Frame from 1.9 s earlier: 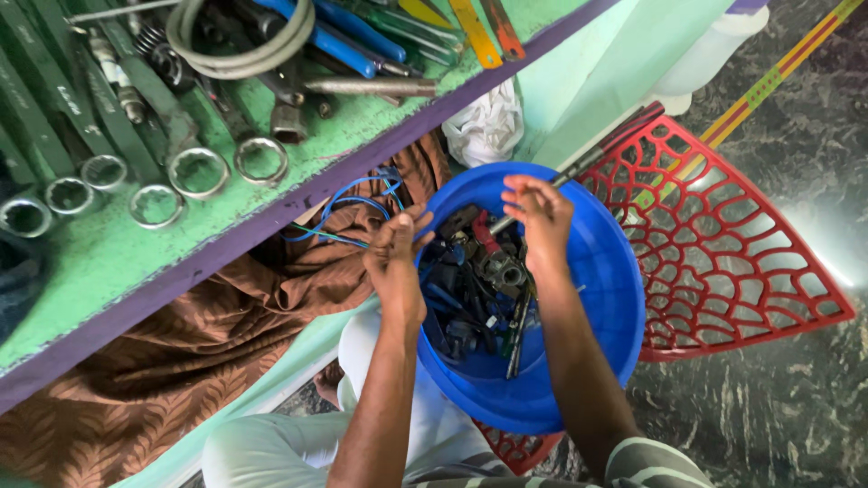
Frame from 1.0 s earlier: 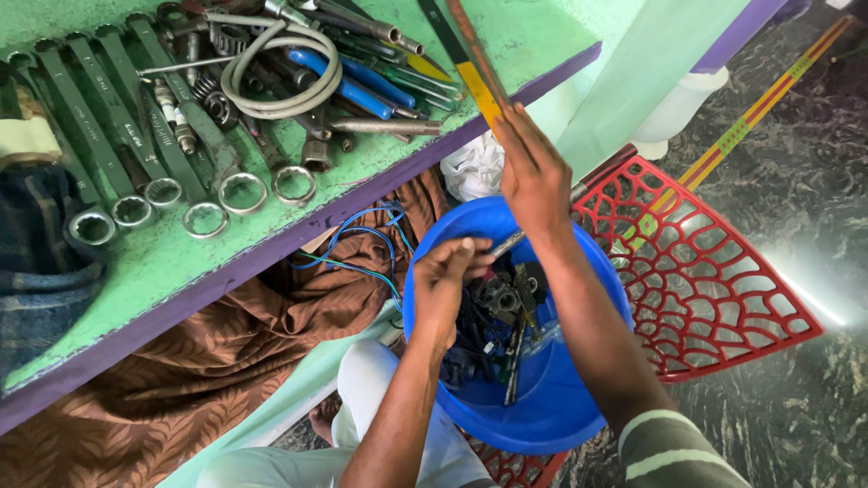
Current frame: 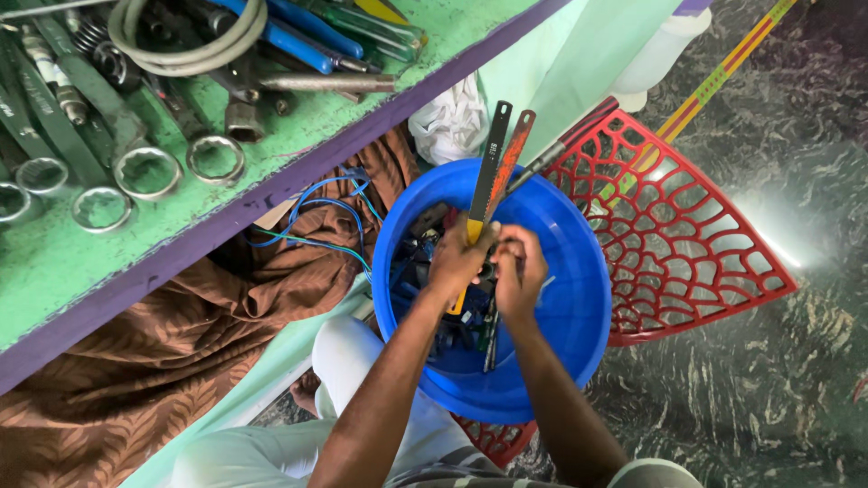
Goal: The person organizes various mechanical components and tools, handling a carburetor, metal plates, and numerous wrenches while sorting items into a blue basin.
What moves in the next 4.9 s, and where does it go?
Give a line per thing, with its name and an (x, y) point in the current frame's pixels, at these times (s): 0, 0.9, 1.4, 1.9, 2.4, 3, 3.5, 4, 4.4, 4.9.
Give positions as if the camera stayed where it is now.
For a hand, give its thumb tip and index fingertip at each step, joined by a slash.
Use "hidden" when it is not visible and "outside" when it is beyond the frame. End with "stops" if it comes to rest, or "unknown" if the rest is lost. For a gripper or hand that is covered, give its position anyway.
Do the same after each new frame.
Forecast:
pair of hacksaw blades (black-yellow and orange): (486, 201) (582, 193) (541, 187) (547, 197) (562, 214) (558, 216) (487, 261) stops
left hand: (494, 228)/(482, 222) (500, 261)/(484, 238) (501, 264)/(488, 243) (503, 267)/(491, 251) (500, 265)/(490, 252) (490, 244)/(475, 249) (431, 212)/(415, 199) (386, 224)/(372, 213) (388, 235)/(374, 221) (399, 251)/(386, 239)
right hand: (505, 247)/(503, 232) (561, 196)/(569, 205) (519, 211)/(526, 213) (529, 217)/(534, 218) (534, 228)/(538, 224) (491, 225)/(497, 228) (397, 54)/outside outside outside outside

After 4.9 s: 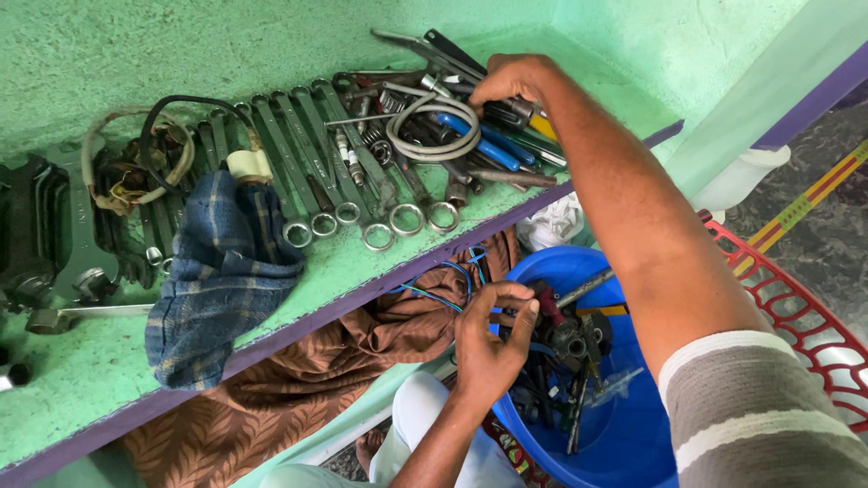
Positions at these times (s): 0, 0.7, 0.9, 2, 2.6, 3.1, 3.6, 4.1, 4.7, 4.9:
bunch of T-handle wrenches with red pliers: (468, 75) (486, 75) (482, 76) (573, 90) (619, 94) (633, 99) (696, 165) (590, 315) (543, 347) (541, 350)
grey and yellow hacksaw blade: (540, 125) hidden hidden hidden hidden (630, 190) (672, 267) (619, 350) (580, 412) (571, 427)
left hand: (534, 302)/(525, 291) (551, 317)/(540, 300) (555, 319)/(543, 300) (567, 313)/(555, 295) (572, 289)/(550, 259) (571, 294)/(552, 267) (601, 293)/(572, 246) (559, 327)/(551, 299) (521, 348)/(510, 332) (522, 347)/(513, 331)
right hand: (477, 112)/(488, 100) (497, 115)/(509, 89) (496, 112)/(506, 83) (560, 108)/(572, 83) (601, 102)/(599, 95) (609, 101)/(612, 92) (660, 199)/(674, 174) (571, 352)/(571, 318) (525, 390)/(537, 347) (522, 389)/(533, 351)

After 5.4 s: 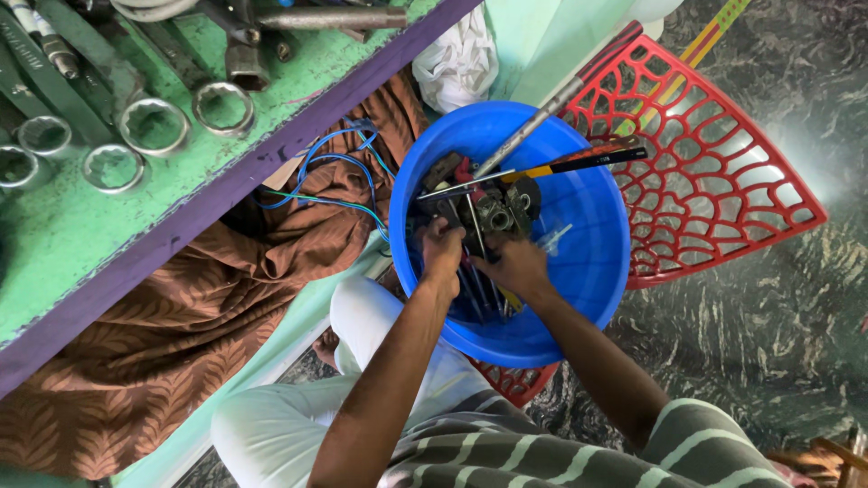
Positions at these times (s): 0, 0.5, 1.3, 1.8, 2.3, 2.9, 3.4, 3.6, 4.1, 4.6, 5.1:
grey and yellow hacksaw blade: (507, 291) (531, 214) (578, 152) (581, 157) (581, 165) stops
small white spark plug: outside outside outside outside outside outside (532, 20) (510, 174) hidden hidden hidden
thin metal rod: hidden hidden hidden hidden hidden outside outside (493, 136) (434, 262) hidden hidden
left hand: (461, 231)/(456, 218) (471, 235)/(472, 222) (470, 229)/(474, 223) (473, 229)/(475, 221) (482, 229)/(482, 227) (480, 239)/(481, 240) (449, 228)/(449, 216) (435, 225)/(431, 207) (426, 226)/(425, 209) (425, 234)/(428, 225) (61, 394)/outside
right hand: (472, 263)/(487, 245) (535, 205)/(534, 209) (570, 157)/(569, 166) (550, 150)/(552, 156) unknown

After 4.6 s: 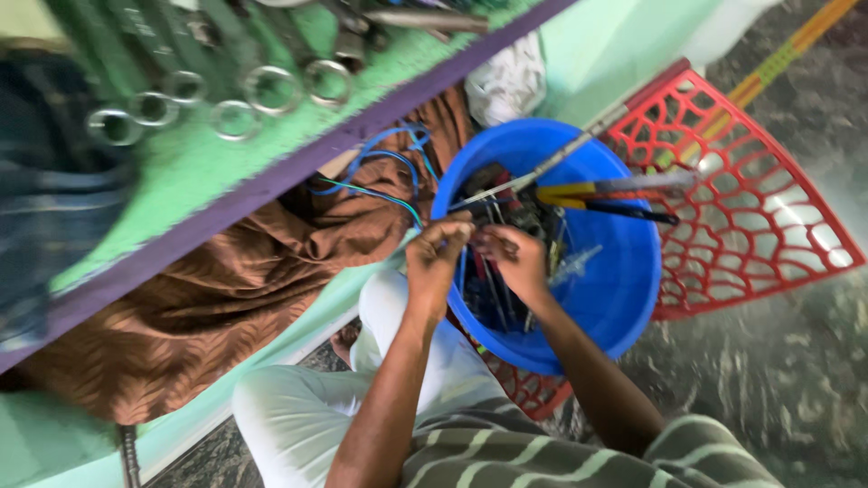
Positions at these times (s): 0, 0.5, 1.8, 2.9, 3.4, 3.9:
blue plaid cloth: (54, 190) (54, 190) outside outside outside outside
left hand: (464, 232)/(468, 224) (199, 291)/(132, 297) (14, 322)/outside (18, 336)/outside outside (346, 169)/(292, 104)
right hand: (487, 239)/(483, 228) (306, 251)/(291, 215) outside outside unknown

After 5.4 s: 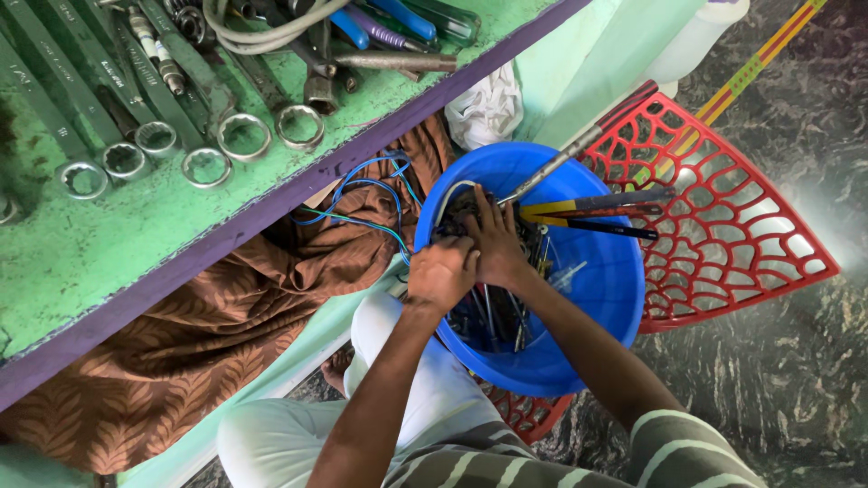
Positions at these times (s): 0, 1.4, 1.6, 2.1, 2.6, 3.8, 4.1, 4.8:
bunch of pliers with coiled grey cable: (312, 16) outside outside outside outside outside outside (574, 77)
left hand: (473, 257)/(467, 251) (351, 73)/outside (365, 64)/(284, 7) (340, 6)/outside (352, 15)/outside (344, 30)/(297, 12) (345, 25)/(302, 8) (571, 105)/(517, 70)
right hand: (463, 252)/(466, 217) outside outside/(343, 1) outside outside outside outside (568, 86)/(563, 70)

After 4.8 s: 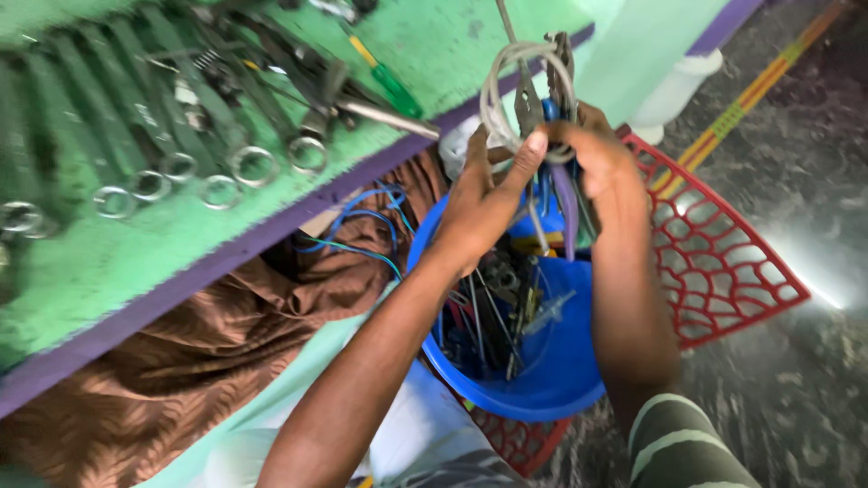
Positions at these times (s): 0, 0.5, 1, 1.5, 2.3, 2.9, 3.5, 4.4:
bunch of pliers with coiled grey cable: (540, 119) (526, 280) (512, 311) (504, 318) (491, 346) stops
shiny metal spark plug cap: (336, 8) (336, 8) (336, 8) (336, 8) (336, 8) (350, 12) (413, 3) hidden
bunch of metal socket wrenches: (355, 106) (355, 106) (355, 106) (355, 106) (355, 106) (355, 106) (361, 107) (380, 86)
green-handled screwdriver: (387, 79) (387, 79) (387, 79) (387, 79) (387, 79) (387, 79) (387, 79) (429, 92)
left hand: (536, 141)/(495, 114) (522, 288)/(518, 282) (510, 313)/(500, 302) (508, 309)/(466, 300) (407, 180)/(346, 102) (362, 169)/(307, 56) (343, 145)/(347, 52) (350, 52)/(325, 25)
right hand: (543, 128)/(539, 116) (523, 290)/(520, 256) (519, 321)/(516, 291) (508, 333)/(519, 287) (434, 144)/(434, 50) (349, 32)/(349, 3) (411, 25)/(403, 5) (386, 103)/(386, 51)

